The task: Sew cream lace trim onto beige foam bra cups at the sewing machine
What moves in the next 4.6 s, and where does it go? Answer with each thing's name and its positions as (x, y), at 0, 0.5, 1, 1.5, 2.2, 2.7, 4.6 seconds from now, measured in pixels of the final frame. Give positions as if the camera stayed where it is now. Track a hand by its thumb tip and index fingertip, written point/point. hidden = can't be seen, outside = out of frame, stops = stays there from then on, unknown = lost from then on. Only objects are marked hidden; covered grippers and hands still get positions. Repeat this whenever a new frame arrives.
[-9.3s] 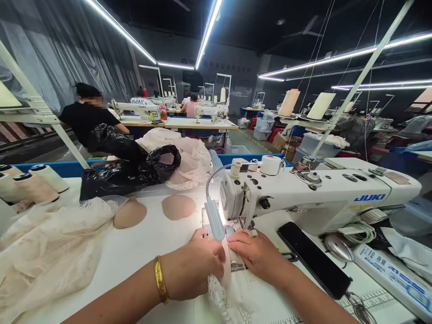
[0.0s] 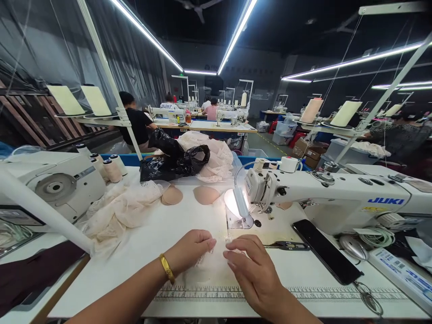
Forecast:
sheer cream lace piece: (216, 265) (212, 244) (218, 254) (225, 274) (231, 228) (237, 231) (237, 232)
beige foam bra cup: (207, 194) (210, 193) (217, 229) (225, 274) (234, 229) (241, 232) (239, 226)
left hand: (216, 238)/(203, 248) (210, 196)/(211, 191) (205, 218)/(206, 214) (230, 261)/(229, 228) (221, 233)/(223, 240) (232, 228)/(233, 236) unknown
right hand: (238, 260)/(225, 258) (230, 226)/(230, 234) (236, 220)/(231, 233) (232, 249)/(229, 252) (245, 230)/(239, 236) (258, 231)/(247, 235) (253, 228)/(245, 228)

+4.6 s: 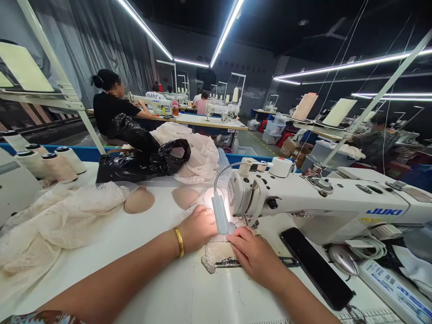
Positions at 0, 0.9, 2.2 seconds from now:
sheer cream lace piece: (216, 250) (177, 291) (197, 288)
beige foam bra cup: (220, 241) (188, 299) (208, 285)
right hand: (236, 244)/(226, 244) (206, 316)/(203, 286) (216, 292)/(230, 253)

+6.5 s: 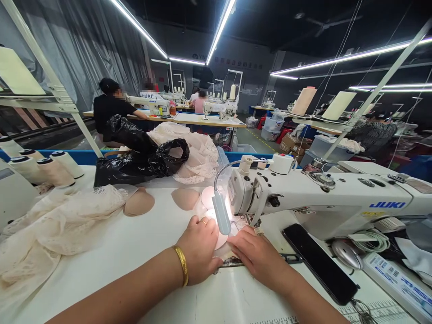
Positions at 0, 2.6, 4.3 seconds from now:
beige foam bra cup: (224, 239) (228, 240) (219, 233)
left hand: (221, 260)/(212, 247) (212, 240)/(223, 241) (212, 216)/(220, 216)
right hand: (236, 247)/(230, 247) (245, 233)/(241, 239) (239, 237)/(232, 234)

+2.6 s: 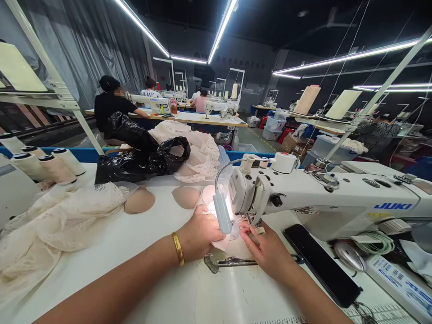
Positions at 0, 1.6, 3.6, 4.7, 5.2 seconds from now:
sheer cream lace piece: (228, 243) (219, 235) (212, 248) (40, 217) (78, 250)
beige foam bra cup: (228, 239) (219, 232) (212, 245) hidden hidden
left hand: (212, 239)/(224, 240) (212, 215)/(220, 215) (199, 254)/(203, 258) (7, 190)/(29, 191) unknown
right hand: (246, 232)/(241, 238) (240, 237)/(233, 234) (226, 256)/(217, 246) unknown

